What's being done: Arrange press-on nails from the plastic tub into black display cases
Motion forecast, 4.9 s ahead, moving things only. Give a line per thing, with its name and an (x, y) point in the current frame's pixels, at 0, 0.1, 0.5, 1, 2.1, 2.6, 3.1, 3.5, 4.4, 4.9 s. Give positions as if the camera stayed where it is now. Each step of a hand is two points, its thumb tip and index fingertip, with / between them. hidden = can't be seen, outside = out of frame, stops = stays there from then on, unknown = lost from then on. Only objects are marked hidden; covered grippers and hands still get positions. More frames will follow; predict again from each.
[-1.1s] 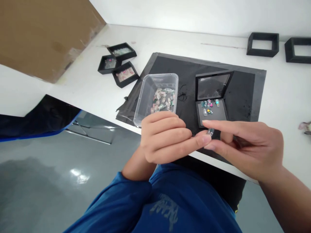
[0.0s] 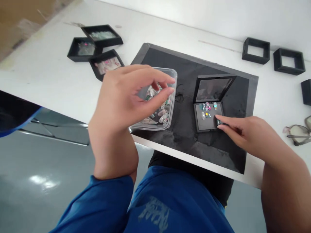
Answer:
dark teal glittery press-on nail: (218, 122) (216, 120) (214, 116) stops
left hand: (170, 91)/(172, 86) (169, 93)/(170, 89) (150, 100)/(155, 96) (158, 110)/(161, 98) (151, 104)/(164, 106) (134, 113)/(148, 122) (143, 107)/(145, 118) (140, 107)/(149, 116) (143, 102)/(151, 110) (143, 121)/(133, 119)
right hand: (222, 126)/(215, 118) (219, 124)/(213, 117) (217, 121)/(212, 113) (217, 120)/(216, 116) (216, 121)/(215, 114) (222, 123)/(218, 112) unknown

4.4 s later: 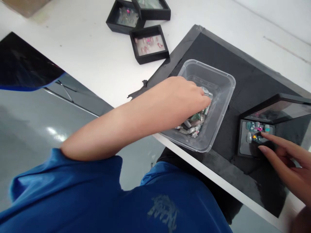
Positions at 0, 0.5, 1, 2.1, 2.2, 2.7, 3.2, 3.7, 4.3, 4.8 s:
black hinged display case with colorful nails: (264, 124) (264, 124) (264, 124) (264, 124) (264, 124) (264, 124) (264, 124) (263, 127) (254, 139) (255, 144)
gray glossy press-on nail: hidden hidden outside (298, 192) (298, 178) (264, 143) (268, 144) (268, 144) hidden hidden
left hand: (186, 103)/(190, 113) (215, 146)/(235, 160) unknown
right hand: (263, 151)/(262, 137) (271, 150)/(268, 139) (310, 195)/outside (296, 196)/(289, 183) (294, 184)/(288, 171) (264, 149)/(258, 137) (286, 149)/(286, 138) outside (263, 163)/(258, 158) (259, 168)/(257, 163)

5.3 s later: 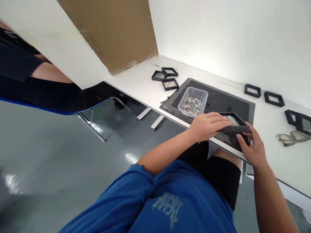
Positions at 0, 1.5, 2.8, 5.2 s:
black hinged display case with colorful nails: (233, 123) (174, 83) (179, 86) (179, 86)
empty black hinged display case: outside outside outside (219, 166)
left hand: (217, 124)/(229, 124) (176, 79)/(172, 73) (187, 158)/(187, 152) (229, 206)/(230, 146)
right hand: (236, 136)/(242, 123) (227, 139)/(231, 133) (303, 164)/outside unknown

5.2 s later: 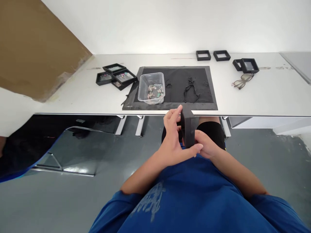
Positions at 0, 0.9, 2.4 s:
empty black hinged display case: (188, 127) (200, 134) (195, 130)
left hand: (203, 150)/(183, 106) (207, 167)/(201, 115) (195, 162)/(184, 109)

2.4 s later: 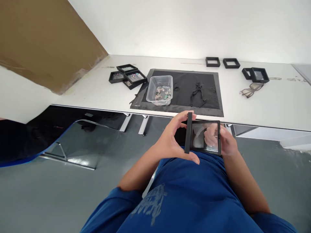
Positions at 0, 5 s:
left hand: (198, 168)/(191, 114) (185, 77)/(180, 82)

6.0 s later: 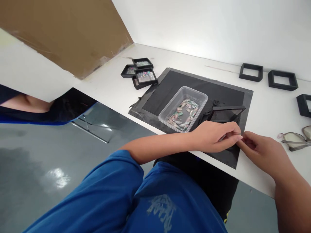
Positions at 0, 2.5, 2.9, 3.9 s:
pale green press-on nail: hidden (240, 132) (244, 124) (239, 130)
left hand: (244, 139)/(234, 139) (225, 112)/(235, 136) (230, 117)/(241, 134) (239, 122)/(235, 137)
right hand: (236, 141)/(250, 149) (239, 140)/(236, 133) (238, 130)/(237, 121) (235, 139)/(235, 121)

